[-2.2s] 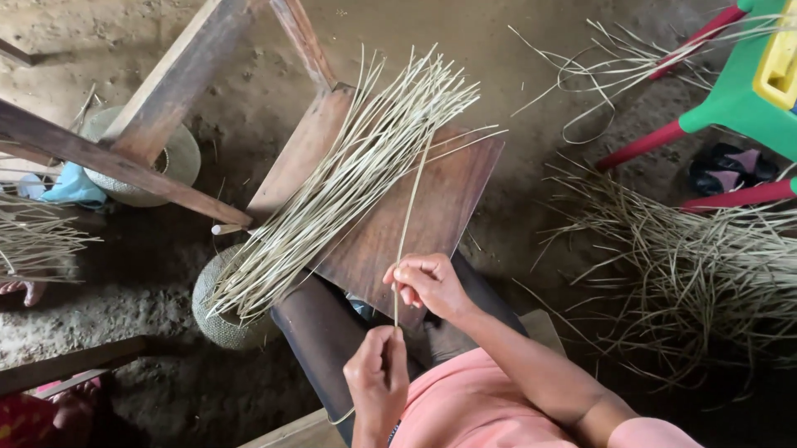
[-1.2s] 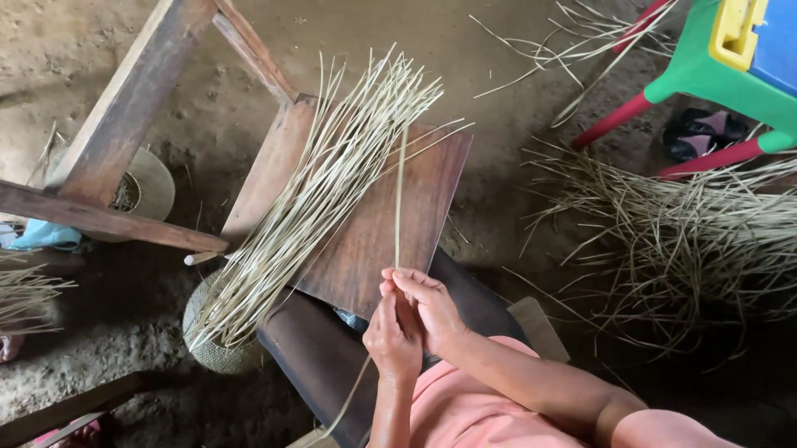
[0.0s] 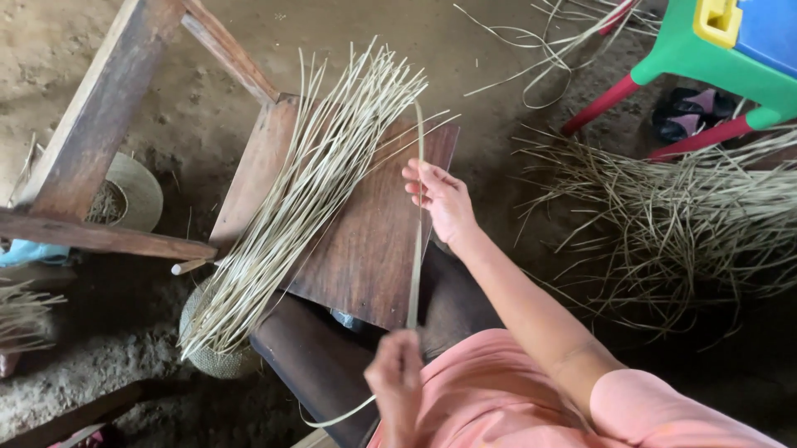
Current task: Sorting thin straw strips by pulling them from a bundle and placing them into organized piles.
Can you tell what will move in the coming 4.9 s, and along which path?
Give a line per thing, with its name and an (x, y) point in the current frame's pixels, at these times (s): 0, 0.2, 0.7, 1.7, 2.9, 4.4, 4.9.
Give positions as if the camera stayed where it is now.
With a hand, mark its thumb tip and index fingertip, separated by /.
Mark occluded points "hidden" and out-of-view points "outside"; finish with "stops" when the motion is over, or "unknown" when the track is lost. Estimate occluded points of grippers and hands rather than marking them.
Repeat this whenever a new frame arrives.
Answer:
long thin pale straw strip: (417, 255) (373, 283) (385, 278) (401, 265) (368, 304) (313, 270) (326, 322)
left hand: (407, 342)/(414, 338) (379, 319)/(386, 327) (401, 319)/(405, 313) (399, 343)/(405, 340) (371, 416)/(387, 426) (312, 391)/(309, 407) (315, 352)/(306, 339)
right hand: (419, 168)/(409, 164) (401, 240)/(397, 251) (387, 290)/(386, 292) (413, 191)/(405, 197) (376, 194)/(360, 204) (393, 246)/(376, 261) (330, 330)/(324, 335)

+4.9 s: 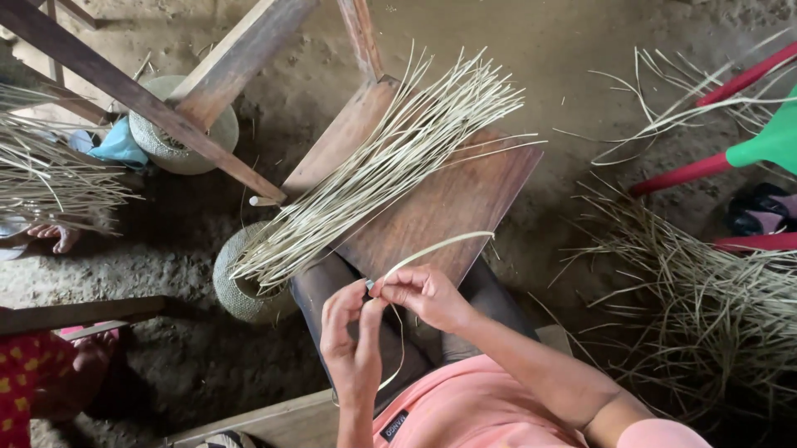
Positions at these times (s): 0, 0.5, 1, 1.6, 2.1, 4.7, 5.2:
long thin pale straw strip: (384, 280) (343, 290) (392, 238) (498, 184) (434, 268) (402, 268) (405, 244)
left hand: (369, 301)/(364, 288) (299, 285)/(306, 294) (149, 315)/(175, 294) (387, 283)/(396, 281) (426, 288)/(429, 298) unknown
right hand: (383, 289)/(375, 292) (394, 304)/(385, 317) (561, 186)/(552, 170) (536, 157)/(525, 175) (421, 274)/(429, 292) (398, 228)/(396, 234) (420, 195)/(416, 199)

